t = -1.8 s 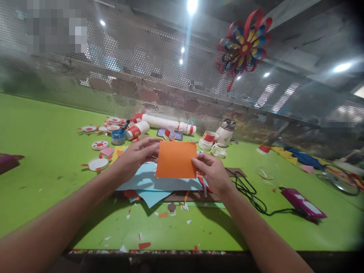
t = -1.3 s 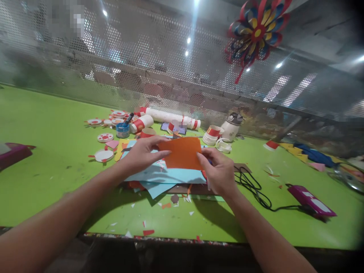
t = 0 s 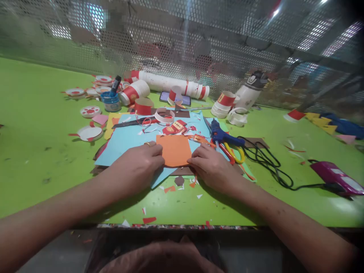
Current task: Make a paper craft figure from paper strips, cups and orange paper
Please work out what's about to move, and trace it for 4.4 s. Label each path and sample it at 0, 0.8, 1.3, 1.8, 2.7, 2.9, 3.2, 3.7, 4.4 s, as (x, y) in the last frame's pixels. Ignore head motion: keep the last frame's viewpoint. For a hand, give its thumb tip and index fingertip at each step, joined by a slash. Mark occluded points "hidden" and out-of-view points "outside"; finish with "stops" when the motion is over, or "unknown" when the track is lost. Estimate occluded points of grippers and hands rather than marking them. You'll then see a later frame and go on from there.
left hand: (161, 165)/(161, 172) (162, 157)/(159, 165) (167, 160)/(160, 166) (163, 162)/(158, 166) (164, 160)/(157, 164) (164, 156)/(157, 159) stops
right hand: (192, 163)/(190, 169) (190, 158)/(190, 164) (190, 158)/(191, 163) (192, 158)/(194, 165) (192, 156)/(194, 160) (193, 151)/(192, 155) (192, 155)/(192, 159) (190, 155)/(192, 160) (189, 156)/(191, 159)

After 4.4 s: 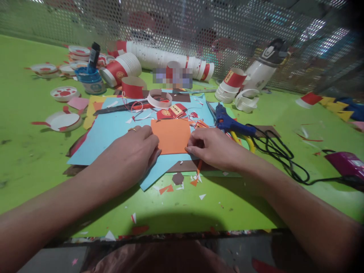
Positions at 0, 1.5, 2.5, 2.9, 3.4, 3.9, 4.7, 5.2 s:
orange paper sheet: (172, 136) (170, 137) (169, 138) (164, 140) (168, 141) (166, 140) (187, 97) (195, 95)
left hand: (158, 150)/(151, 154) (153, 164)/(168, 158) unknown
right hand: (190, 148)/(191, 151) (193, 167)/(178, 160) (204, 154)/(197, 154) (186, 152)/(187, 155) (189, 150)/(189, 157) (190, 147)/(191, 151) (218, 119)/(220, 92) (215, 124)/(220, 93)

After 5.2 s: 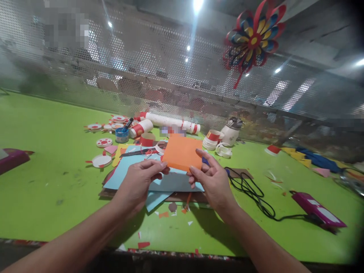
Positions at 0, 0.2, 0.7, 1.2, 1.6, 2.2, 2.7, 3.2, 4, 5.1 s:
orange paper sheet: (183, 153) (183, 155) (183, 147) (183, 143) (179, 143) (166, 135) (166, 137) (170, 142) (167, 139) (160, 132)
blue hot glue gun: (205, 162) (205, 162) (205, 162) (205, 162) (205, 162) (210, 164) (216, 162) (231, 153) (229, 157) (229, 157)
scissors with red and yellow handles: (207, 174) (207, 174) (207, 174) (207, 174) (207, 174) (207, 174) (207, 174) (207, 174) (208, 168) (218, 162)
left hand: (168, 163)/(168, 170) (166, 161)/(166, 167) (182, 155)/(185, 160) (177, 150)/(184, 152) (181, 160)/(182, 161) (165, 151)/(168, 149) (166, 154)/(168, 151) (171, 156)/(171, 155) (168, 152)/(169, 152) (158, 144)/(159, 144)
right hand: (192, 167)/(197, 151) (192, 165)/(198, 150) (191, 163)/(199, 146) (194, 161)/(201, 143) (189, 161)/(194, 145) (223, 172)/(221, 171) (230, 170)/(227, 168) (239, 160)/(239, 157) (213, 179)/(210, 170) (222, 176)/(217, 165)

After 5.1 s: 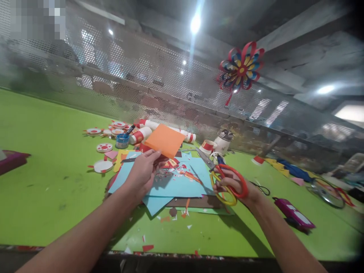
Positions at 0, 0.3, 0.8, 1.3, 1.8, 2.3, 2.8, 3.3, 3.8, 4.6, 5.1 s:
orange paper sheet: (165, 141) (158, 134) (150, 124) (162, 135) (165, 137) stops
scissors with red and yellow handles: (216, 169) (197, 174) (173, 164) (174, 159) (175, 165) (174, 166) (171, 163) (170, 163) (171, 165) (175, 168) (176, 165)
left hand: (163, 152)/(164, 152) (159, 145)/(158, 145) (149, 137)/(147, 138) (162, 145)/(159, 147) (164, 147)/(160, 153) (165, 148)/(162, 153) (166, 148)/(163, 153) (165, 148)/(163, 153) (166, 149)/(165, 153) (166, 149)/(166, 154) (167, 150)/(167, 150)
right hand: (218, 182)/(213, 172) (212, 192)/(202, 182) (195, 194)/(187, 185) (196, 197)/(183, 185) (194, 200)/(182, 186) (192, 200)/(181, 185) (193, 197)/(181, 185) (191, 195)/(180, 183) (192, 197)/(181, 184) (191, 196)/(182, 187) (194, 190)/(182, 186)

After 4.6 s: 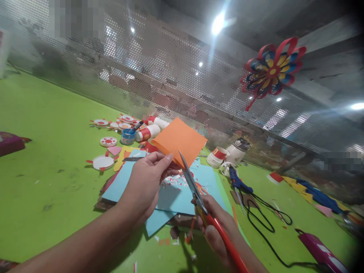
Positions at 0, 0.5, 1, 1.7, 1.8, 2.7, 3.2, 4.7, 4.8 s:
orange paper sheet: (180, 142) (177, 142) (175, 144) (176, 144) (176, 144) (182, 144) (184, 145) (187, 161) (187, 165)
scissors with red and yellow handles: (201, 207) (202, 205) (204, 203) (204, 204) (203, 204) (203, 207) (203, 209) (198, 217) (198, 217)
right hand: (205, 228)/(191, 205) (210, 221)/(191, 204) (220, 213)/(195, 210) (218, 210)/(192, 210) (217, 210)/(193, 210) (217, 213)/(194, 218) (216, 215)/(193, 204) (210, 225)/(190, 228) (211, 229)/(193, 237)

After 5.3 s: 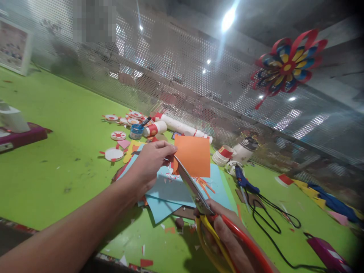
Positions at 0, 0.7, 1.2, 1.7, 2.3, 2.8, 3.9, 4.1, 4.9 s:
orange paper sheet: (192, 156) (192, 148) (192, 147) (194, 146) (195, 146) (194, 150) (189, 154) (192, 155) (192, 158)
right hand: (215, 219)/(198, 225) (212, 214)/(199, 214) (208, 217)/(199, 216) (205, 220)/(196, 216) (201, 219)/(195, 210) (202, 217)/(196, 211) (202, 220)/(197, 215) (202, 219)/(195, 210) (201, 219)/(195, 212)

